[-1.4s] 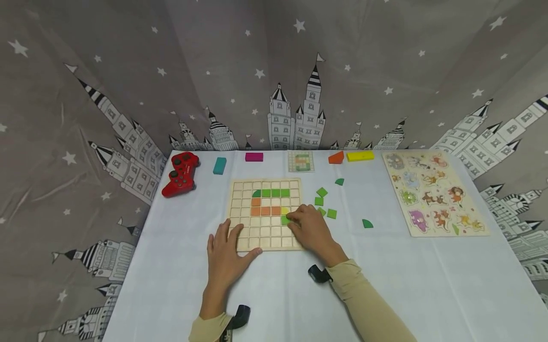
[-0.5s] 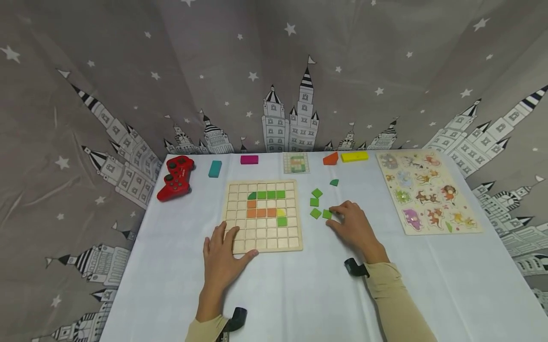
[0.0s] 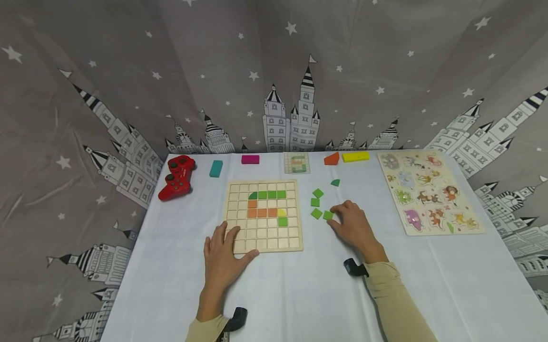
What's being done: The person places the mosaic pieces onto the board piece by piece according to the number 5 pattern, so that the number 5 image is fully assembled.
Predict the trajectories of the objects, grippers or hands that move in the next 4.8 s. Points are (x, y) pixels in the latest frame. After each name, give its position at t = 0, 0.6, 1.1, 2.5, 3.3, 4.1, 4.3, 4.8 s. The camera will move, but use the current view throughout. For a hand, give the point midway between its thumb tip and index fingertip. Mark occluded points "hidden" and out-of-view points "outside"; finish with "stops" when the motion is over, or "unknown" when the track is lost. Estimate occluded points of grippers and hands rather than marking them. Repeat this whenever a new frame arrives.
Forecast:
light green square tile: (328, 216) (311, 222) (283, 231) stops
dark green quarter-circle tile: (363, 224) (363, 224) (363, 224) hidden (350, 226) (289, 240) (287, 241) (282, 243)
right hand: (319, 216) (302, 224) (275, 232) (329, 222) (342, 225) (279, 241) (277, 242) (272, 242)

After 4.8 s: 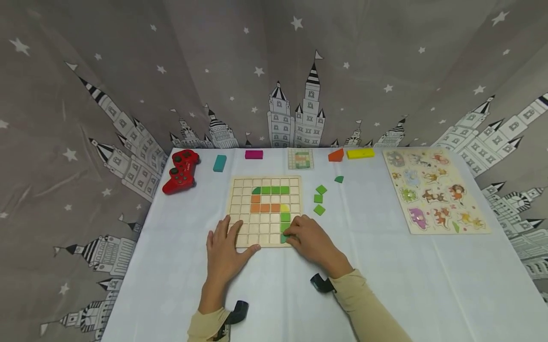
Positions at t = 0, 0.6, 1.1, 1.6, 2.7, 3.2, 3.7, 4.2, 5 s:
light green square tile: (319, 210) (319, 210) (319, 210) (299, 219) (274, 238) stops
light green square tile: (318, 199) (318, 199) (318, 199) (318, 199) (318, 199) (318, 199) (317, 209) (297, 220) (264, 239)
right hand: (275, 238) (279, 234) (309, 211) (286, 221) (266, 238) (304, 206) (306, 210) unknown

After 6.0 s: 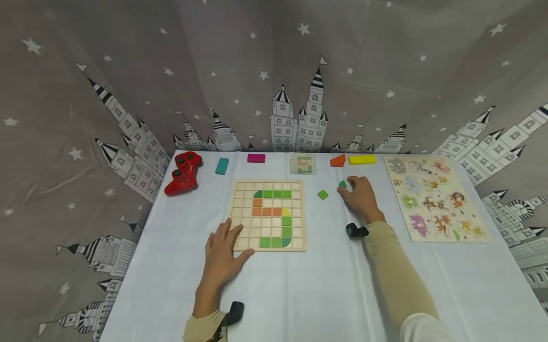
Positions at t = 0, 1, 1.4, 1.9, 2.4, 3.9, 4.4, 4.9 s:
light green square tile: (323, 195) (323, 195) (323, 195) (323, 195) (323, 195) (312, 198) (258, 227) (255, 231)
dark green quarter-circle tile: (342, 184) (301, 206) (255, 238) stops
right hand: (334, 182) (292, 208) (248, 238) (245, 241) (246, 240) (303, 199) (249, 227) (244, 231)

